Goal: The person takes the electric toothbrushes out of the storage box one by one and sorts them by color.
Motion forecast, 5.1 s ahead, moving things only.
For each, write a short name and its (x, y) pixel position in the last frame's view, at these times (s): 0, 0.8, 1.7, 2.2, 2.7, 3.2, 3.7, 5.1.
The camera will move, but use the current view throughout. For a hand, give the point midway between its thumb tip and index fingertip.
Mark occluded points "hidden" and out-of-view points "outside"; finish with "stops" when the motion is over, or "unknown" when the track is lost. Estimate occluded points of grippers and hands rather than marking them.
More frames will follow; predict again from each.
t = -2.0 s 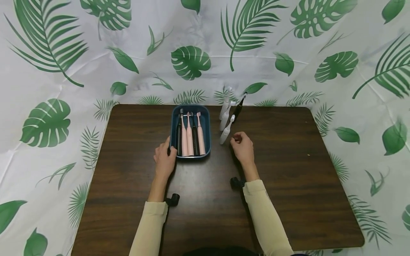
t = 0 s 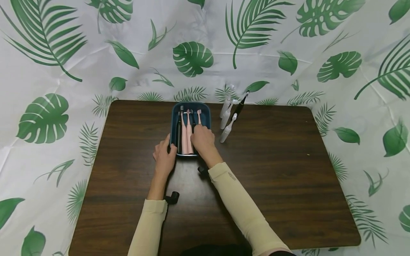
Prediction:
black electric toothbrush: (193, 128) (192, 127) (190, 127) (189, 127) (197, 127) (210, 132) (228, 137) (242, 124)
right hand: (197, 135) (194, 136) (195, 131) (194, 133) (200, 130) (213, 136) (230, 141) (244, 126)

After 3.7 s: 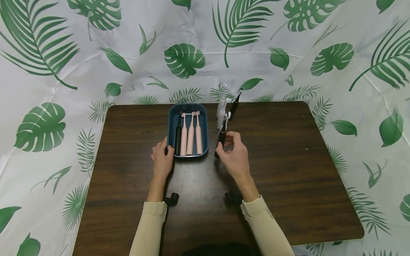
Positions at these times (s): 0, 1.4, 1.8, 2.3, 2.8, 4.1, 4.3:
black electric toothbrush: (222, 136) (237, 123) (235, 121) stops
right hand: (224, 140) (239, 124) (238, 122) (236, 121) (236, 120) (224, 143) (214, 143)

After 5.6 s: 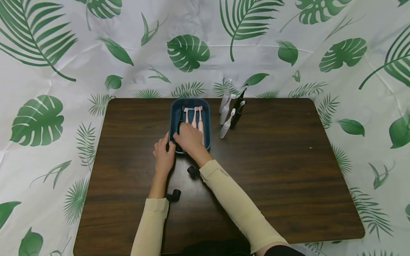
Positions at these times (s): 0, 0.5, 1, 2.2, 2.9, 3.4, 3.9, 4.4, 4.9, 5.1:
black electric toothbrush: (180, 129) (180, 131) (178, 132) (179, 130) (192, 130) (207, 133) (225, 139) (241, 137) (242, 130) (242, 129)
right hand: (180, 134) (180, 132) (180, 131) (181, 127) (193, 127) (209, 132) (227, 139) (243, 137) (245, 132) (244, 131)

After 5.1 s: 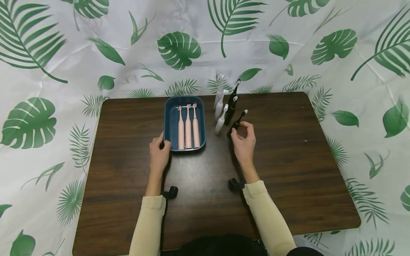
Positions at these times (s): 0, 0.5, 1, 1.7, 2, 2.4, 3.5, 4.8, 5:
pink electric toothbrush: (195, 128) (195, 128) (195, 128) (195, 128) (195, 128) (192, 125) (186, 125) (188, 122) (192, 123)
right hand: (238, 127) (237, 125) (239, 129) (201, 132) (193, 131) (194, 132) (191, 131) (193, 121) (197, 122)

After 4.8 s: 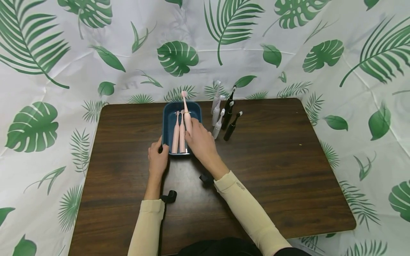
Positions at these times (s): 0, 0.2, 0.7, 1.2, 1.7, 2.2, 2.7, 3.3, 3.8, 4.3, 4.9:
pink electric toothbrush: (188, 120) (192, 120) (203, 123) (219, 127) (240, 133) (252, 125) (248, 113) (245, 108) stops
right hand: (191, 125) (195, 125) (205, 129) (220, 135) (239, 139) (251, 130) (248, 117) (244, 111) (243, 109) (244, 115) (242, 129)

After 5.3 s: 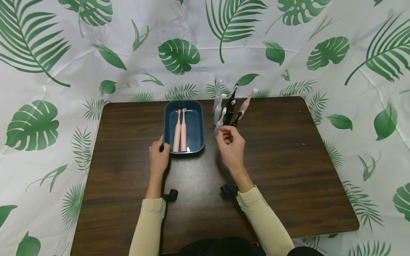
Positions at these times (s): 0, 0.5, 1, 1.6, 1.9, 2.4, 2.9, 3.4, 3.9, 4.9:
pink electric toothbrush: (183, 132) (183, 132) (183, 132) (183, 131) (183, 132) (183, 131) (183, 126) (185, 122) (196, 126) (243, 137)
right hand: (221, 131) (194, 127) (185, 124) (186, 125) (186, 127) (184, 130) (185, 124) (187, 119) (198, 123) (245, 137)

